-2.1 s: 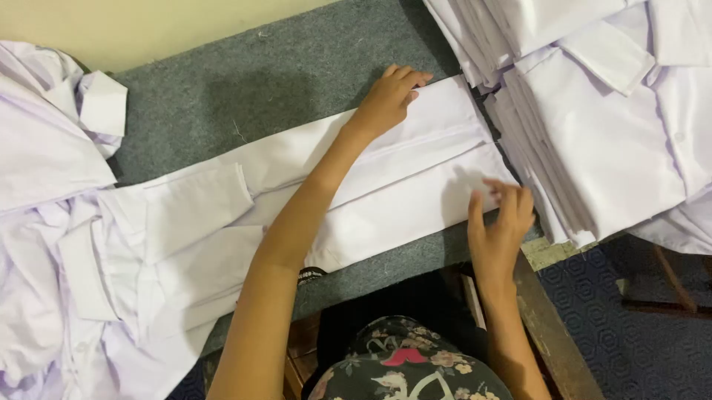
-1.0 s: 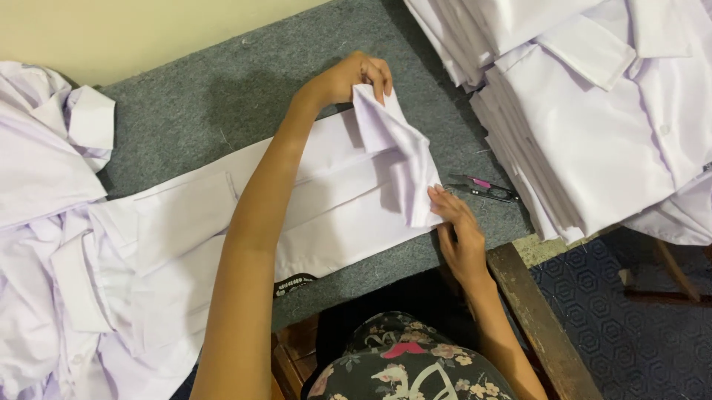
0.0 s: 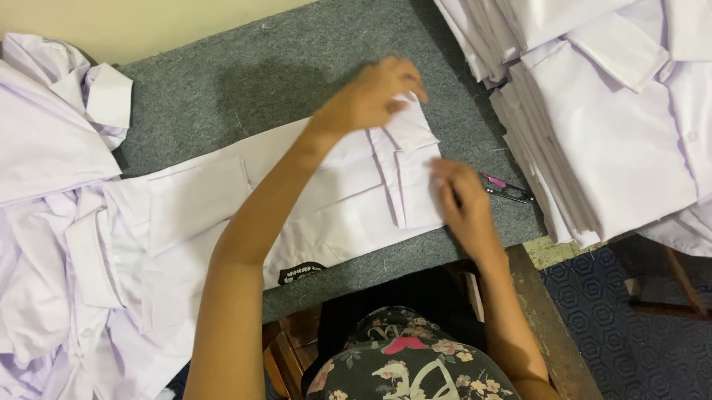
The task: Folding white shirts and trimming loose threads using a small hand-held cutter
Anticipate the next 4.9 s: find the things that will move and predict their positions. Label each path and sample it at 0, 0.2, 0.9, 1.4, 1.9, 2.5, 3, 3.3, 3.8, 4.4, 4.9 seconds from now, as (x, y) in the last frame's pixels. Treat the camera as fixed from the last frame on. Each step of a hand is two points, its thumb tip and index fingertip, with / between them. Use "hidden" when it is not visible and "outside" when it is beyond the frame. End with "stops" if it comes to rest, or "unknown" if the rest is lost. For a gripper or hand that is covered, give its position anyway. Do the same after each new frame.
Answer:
left hand: (419, 102)/(424, 101) (420, 157)/(431, 136) (403, 146)/(412, 131) (389, 141)/(400, 133) (392, 147)/(410, 138) (393, 162)/(407, 155) (412, 140)/(434, 121) (397, 144)/(387, 139) (386, 155)/(387, 151) (397, 124)/(395, 133) (408, 147)/(407, 141)
right hand: (439, 182)/(431, 167) (435, 151)/(439, 134) (423, 154)/(430, 145) (422, 156)/(428, 143) (426, 156)/(424, 148) (441, 145)/(440, 140) (425, 142)/(430, 135) (404, 176)/(417, 153) (410, 192)/(409, 166) (403, 157)/(406, 155) (450, 141)/(444, 134)

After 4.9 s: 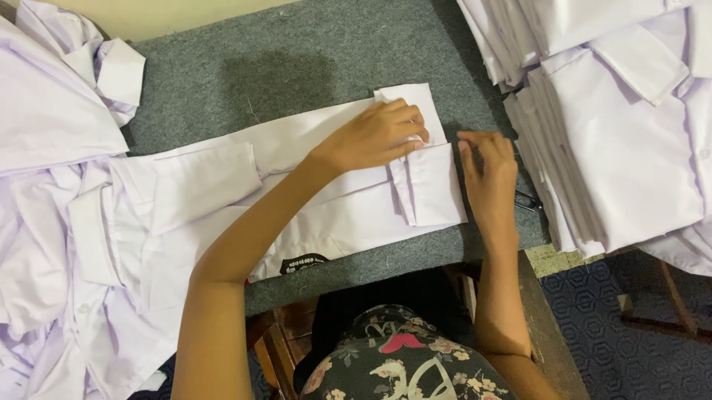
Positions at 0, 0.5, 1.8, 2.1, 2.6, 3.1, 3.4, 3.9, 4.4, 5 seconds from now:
left hand: (422, 146)/(421, 140) (412, 145)/(428, 127) (403, 144)/(394, 138) (309, 72)/(324, 55) (404, 167)/(394, 100) (386, 124)/(371, 78) (369, 110)/(377, 85) (377, 87)/(372, 88) (370, 94)/(372, 89) (374, 93)/(371, 95)
right hand: (464, 143)/(460, 136) (408, 204)/(404, 172) (448, 167)/(452, 160) (445, 168)/(443, 160) (402, 146)/(398, 139) (447, 114)/(444, 106) (440, 118)/(430, 108) (411, 114)/(409, 110) (376, 100)/(380, 85) (381, 104)/(380, 86)

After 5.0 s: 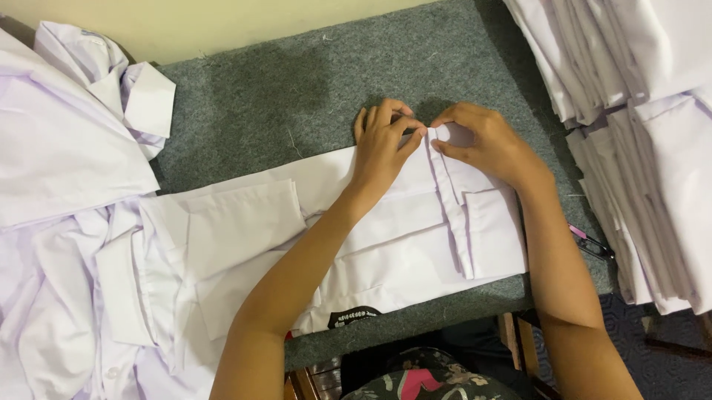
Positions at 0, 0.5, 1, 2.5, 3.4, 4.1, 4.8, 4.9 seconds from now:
left hand: (424, 131)/(420, 132) (387, 106)/(394, 114) (390, 131)/(406, 89) (425, 144)/(441, 132) (477, 213)/(464, 149) (466, 218)/(463, 152) (462, 184)/(460, 149) (466, 195)/(459, 150)
right hand: (435, 145)/(436, 126) (440, 130)/(434, 129) (466, 106)/(460, 88) (482, 273)/(480, 264) (462, 200)/(480, 164) (486, 124)/(489, 121) (453, 234)/(472, 188) (458, 239)/(470, 198)

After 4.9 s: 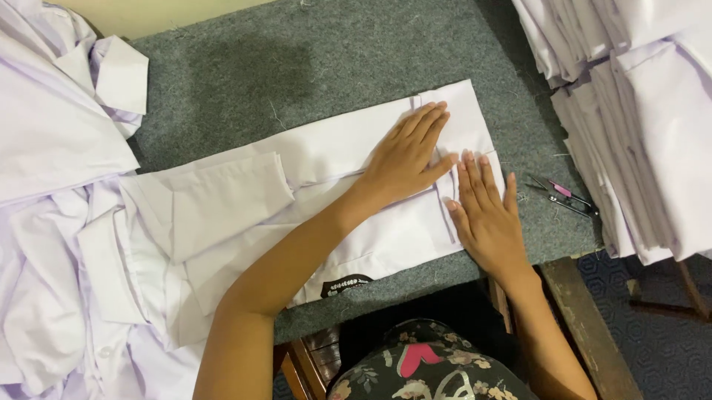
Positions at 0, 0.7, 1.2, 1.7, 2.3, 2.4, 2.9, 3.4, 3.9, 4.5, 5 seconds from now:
white collared shirt with a dark badge: (304, 207) (305, 207) (305, 206) (313, 224) (378, 213) (414, 198) (343, 198) (333, 187) (335, 198) stops
left hand: (455, 160)/(447, 116) (449, 165)/(448, 117) (446, 160)/(447, 118) (457, 167)/(458, 121) (566, 166)/(561, 103) (605, 161)/(609, 86) (341, 163)/(313, 139) (318, 161)/(266, 154) (251, 267)/(239, 231) (283, 268)/(276, 233) (292, 279)/(285, 249)
right hand: (448, 204)/(459, 164) (469, 225)/(473, 206) (532, 180)/(519, 166) (487, 165)/(467, 151) (500, 199)/(509, 132) (535, 188)/(553, 116) (281, 235)/(274, 163) (241, 237)/(241, 185) (251, 236)/(240, 196) (264, 128)/(266, 125) (237, 142)/(242, 130)

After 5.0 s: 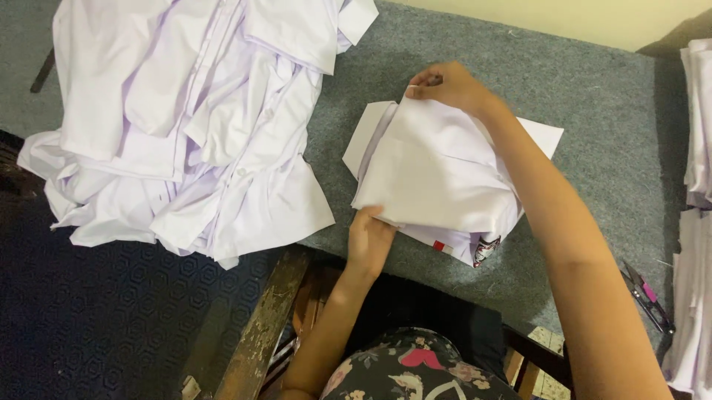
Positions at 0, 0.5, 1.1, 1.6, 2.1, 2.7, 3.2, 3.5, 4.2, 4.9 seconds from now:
white collared shirt with a dark badge: (445, 172) (445, 173) (476, 166) (508, 195) (510, 193) (519, 195) (514, 196) (514, 195) (508, 195) (510, 203)
left hand: (382, 205)/(386, 186) (360, 212)/(339, 184) (388, 157)/(383, 156) (480, 106)/(468, 101) (483, 99)/(471, 99) (445, 193)/(435, 187) (426, 206)/(415, 196) (430, 218)/(414, 202) (424, 224)/(407, 208) (460, 138)/(444, 143)
right hand: (407, 91)/(411, 88) (433, 70)/(425, 80) (498, 84)/(512, 107) (605, 173)/(604, 204) (593, 201)/(595, 214) (564, 288)/(602, 268) (563, 285)/(587, 278) (577, 288)/(593, 283) (560, 293)/(577, 294) (640, 188)/(617, 198)

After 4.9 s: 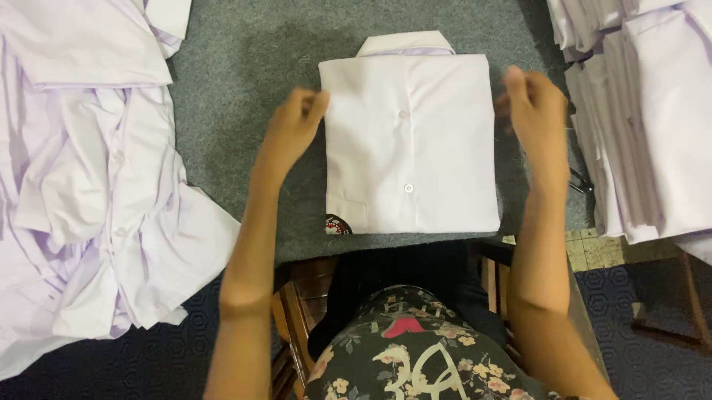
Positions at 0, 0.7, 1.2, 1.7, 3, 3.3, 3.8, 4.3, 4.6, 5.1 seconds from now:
left hand: (327, 96)/(323, 106) (344, 69)/(323, 47) (381, 123)/(354, 86) (354, 202)/(339, 159) (388, 83)/(379, 43) (478, 88)/(490, 54) (475, 89)/(487, 54) stops
right hand: (513, 70)/(501, 88) (481, 62)/(487, 49) (349, 83)/(325, 72) (345, 100)/(326, 76) (489, 79)/(490, 46) (504, 163)/(494, 160) (500, 223)/(508, 197) (490, 200)/(485, 182) (387, 206)/(393, 159) (442, 248)/(434, 210)

